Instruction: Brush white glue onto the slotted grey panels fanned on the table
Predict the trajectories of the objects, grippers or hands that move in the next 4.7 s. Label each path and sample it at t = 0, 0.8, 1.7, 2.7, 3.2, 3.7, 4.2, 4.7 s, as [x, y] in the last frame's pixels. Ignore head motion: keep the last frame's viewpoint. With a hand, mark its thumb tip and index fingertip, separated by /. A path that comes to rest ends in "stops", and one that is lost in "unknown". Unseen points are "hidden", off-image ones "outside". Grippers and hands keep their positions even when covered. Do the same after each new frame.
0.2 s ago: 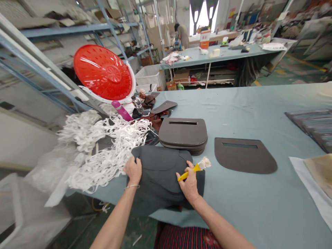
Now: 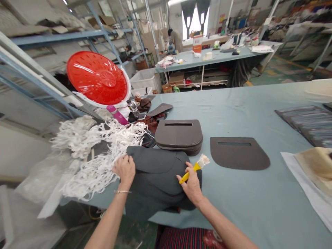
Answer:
yellow-handled glue brush: [194, 169] [288, 165] [287, 164] outside outside [256, 160] [158, 125] [192, 114]
stack of dark fabric pieces: [157, 178] [155, 165] stops
dark fabric lining piece: [158, 173] [245, 144] [243, 164] stops
left hand: [132, 155]/[134, 159] [239, 138]/[232, 129] [229, 168]/[225, 163] unknown
right hand: [180, 175]/[185, 172] [274, 158]/[284, 160] [280, 171]/[275, 163] outside outside unknown

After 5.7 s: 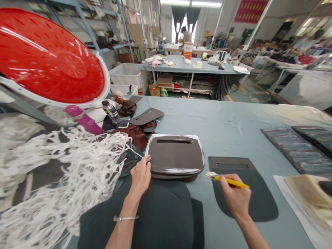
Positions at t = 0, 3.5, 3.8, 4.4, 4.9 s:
yellow-handled glue brush: [227, 180] outside [323, 220] [284, 188] [282, 187]
slotted grey panel: [175, 154] [238, 198] [239, 207] [233, 195] [236, 195]
left hand: [150, 162]/[152, 156] [299, 201]/[263, 175] [243, 197]/[232, 193] [226, 187]/[216, 185] [220, 187]/[215, 186]
right hand: [217, 174]/[217, 176] outside/[325, 221] [309, 215]/[311, 214] [277, 188]/[277, 186] [273, 187]/[275, 186]

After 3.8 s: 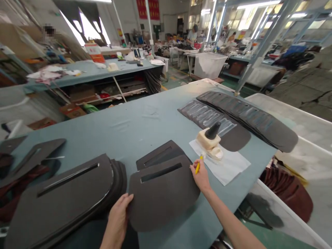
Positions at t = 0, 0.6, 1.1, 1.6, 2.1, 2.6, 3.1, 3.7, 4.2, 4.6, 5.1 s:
yellow-handled glue brush: [199, 164] [189, 151] [189, 151] [189, 151] [189, 151] [188, 147] [183, 143] [174, 132] [178, 137] [163, 178] [133, 214]
slotted grey panel: [163, 192] [167, 176] [168, 175] [167, 177] [167, 176] [168, 176] [169, 176] [160, 157] [158, 154] stops
left hand: [135, 196]/[133, 195] [145, 184]/[140, 188] [143, 188]/[140, 189] [144, 187]/[140, 190] [145, 187]/[141, 189] [142, 187]/[139, 189] [144, 176]/[138, 178] [138, 157]/[130, 154] [136, 178]/[132, 173] outside outside
right hand: [192, 166]/[195, 164] [186, 154]/[186, 152] [185, 155]/[186, 152] [185, 155]/[186, 153] [185, 155]/[186, 153] [185, 153]/[185, 150] [178, 152]/[180, 147] [171, 139]/[171, 136] [172, 144]/[174, 142] [156, 189]/[162, 187] [124, 237]/[129, 227]

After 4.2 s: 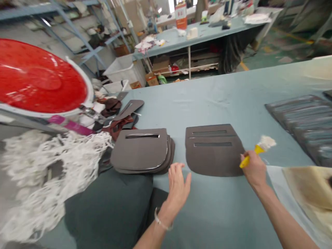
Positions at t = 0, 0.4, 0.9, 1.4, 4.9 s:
yellow-handled glue brush: [256, 152] [216, 197] [175, 209] [245, 210] hidden
dark fabric lining piece: hidden [100, 218] [135, 209] [198, 220] hidden
left hand: [186, 173]/[184, 165] [120, 225]/[123, 227] [141, 218]/[141, 216] [175, 212]/[166, 201] unknown
right hand: [241, 155]/[243, 154] [204, 203]/[209, 203] [163, 224]/[169, 218] [234, 215]/[233, 212] unknown

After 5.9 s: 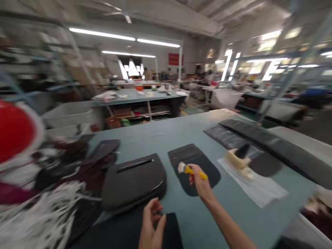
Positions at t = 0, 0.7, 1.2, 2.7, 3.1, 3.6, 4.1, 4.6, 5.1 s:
yellow-handled glue brush: [192, 171] [107, 166] [160, 150] [155, 159] [143, 160] [166, 161] [186, 159] [219, 162] [219, 161]
slotted grey panel: [134, 180] [134, 180] [134, 180] [134, 180] [134, 180] [131, 177] [168, 171] [193, 175] [195, 174]
left hand: [155, 211]/[150, 199] [131, 199]/[133, 189] [135, 195]/[135, 188] [129, 188]/[127, 181] [130, 188]/[127, 182] [155, 161]/[152, 162] [168, 162]/[169, 160] [180, 174]/[177, 176] [181, 177]/[177, 179]
right hand: [191, 168]/[186, 168] [106, 168]/[105, 169] [160, 150]/[160, 152] [150, 158]/[149, 160] [142, 160]/[140, 161] [162, 162]/[159, 159] [182, 158]/[181, 160] [214, 162]/[215, 163] [214, 164]/[214, 164]

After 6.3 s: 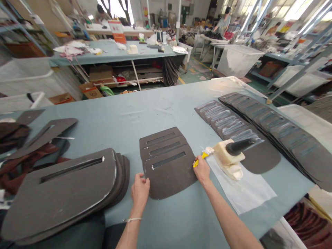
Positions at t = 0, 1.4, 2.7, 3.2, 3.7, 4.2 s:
yellow-handled glue brush: [202, 158] [200, 163] [188, 178] [209, 164] [169, 160] outside
slotted grey panel: [172, 172] [169, 163] stops
dark fabric lining piece: hidden outside [155, 212] [178, 191] [166, 187] [166, 187]
left hand: [147, 179]/[143, 175] outside [127, 221]/[124, 220] [154, 194]/[147, 187] [106, 207]/[102, 199] [49, 231]/[48, 216]
right hand: [196, 162]/[196, 160] [191, 170]/[191, 165] [181, 188]/[181, 184] [201, 170]/[200, 168] [165, 167]/[166, 157] outside

